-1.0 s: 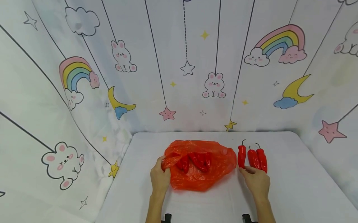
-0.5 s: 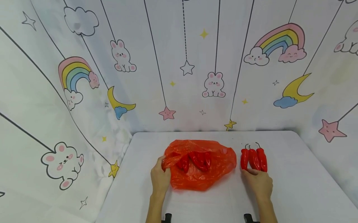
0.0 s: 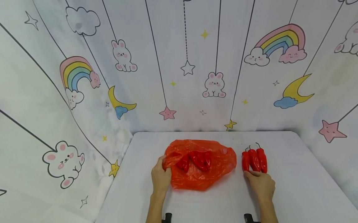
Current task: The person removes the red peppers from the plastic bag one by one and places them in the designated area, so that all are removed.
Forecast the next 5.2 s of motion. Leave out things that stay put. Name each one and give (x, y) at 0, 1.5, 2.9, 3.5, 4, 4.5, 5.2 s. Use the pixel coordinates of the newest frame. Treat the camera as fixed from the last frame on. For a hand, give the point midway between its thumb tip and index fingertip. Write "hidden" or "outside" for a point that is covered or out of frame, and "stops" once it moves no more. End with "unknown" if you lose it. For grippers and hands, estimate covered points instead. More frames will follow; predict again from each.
right hand: (250, 173) (258, 172) (217, 164) (204, 168) (203, 170) (202, 171) (202, 168)

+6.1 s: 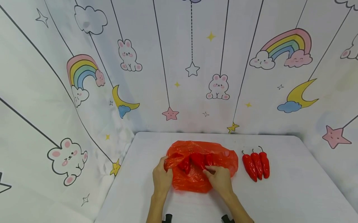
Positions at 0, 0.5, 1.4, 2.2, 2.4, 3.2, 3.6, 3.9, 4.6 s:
red pepper: (199, 161) (200, 161) (204, 160) (212, 158) (215, 157) (227, 158) (232, 156) (236, 157) (240, 159)
right hand: (206, 170) (208, 170) (215, 171) (224, 170) (226, 170) (237, 171) (241, 171) (245, 171) (249, 172)

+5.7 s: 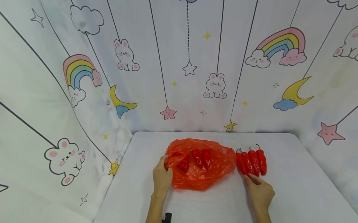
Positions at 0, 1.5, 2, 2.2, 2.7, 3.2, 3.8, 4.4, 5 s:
right hand: (251, 175) (246, 176) (247, 177) (247, 176) (240, 170) (230, 161) (211, 160) (200, 161) (200, 162)

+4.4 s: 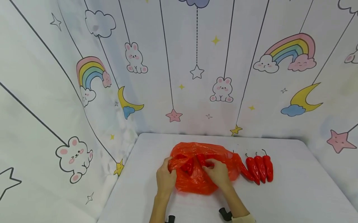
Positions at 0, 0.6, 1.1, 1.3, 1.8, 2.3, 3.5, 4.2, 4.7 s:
red pepper: (201, 160) (201, 160) (201, 160) (201, 160) (202, 160) (202, 160) (208, 164) (214, 167) (222, 169)
right hand: (205, 165) (205, 165) (204, 169) (204, 168) (205, 166) (208, 164) (217, 171) (224, 176) (234, 179)

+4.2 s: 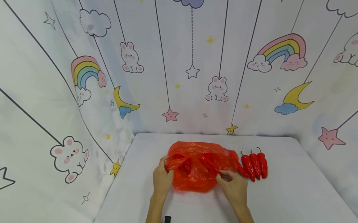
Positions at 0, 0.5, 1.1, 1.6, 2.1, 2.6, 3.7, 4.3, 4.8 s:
red pepper: (210, 165) (218, 166) (232, 170) (247, 172) (262, 178) (269, 182) (271, 186) stops
right hand: (220, 174) (230, 176) (243, 180) (258, 184) (273, 190) (280, 196) (280, 200) (279, 184) (233, 166)

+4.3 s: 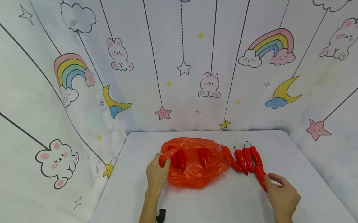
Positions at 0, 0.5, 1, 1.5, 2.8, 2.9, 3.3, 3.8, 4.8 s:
red pepper: (203, 157) (203, 157) (203, 157) (202, 156) (201, 154) (200, 154) (205, 156) (211, 159) (221, 165)
right hand: (271, 176) (226, 161) (208, 156) (204, 157) (205, 155) (205, 155) (210, 157) (217, 162) (228, 170)

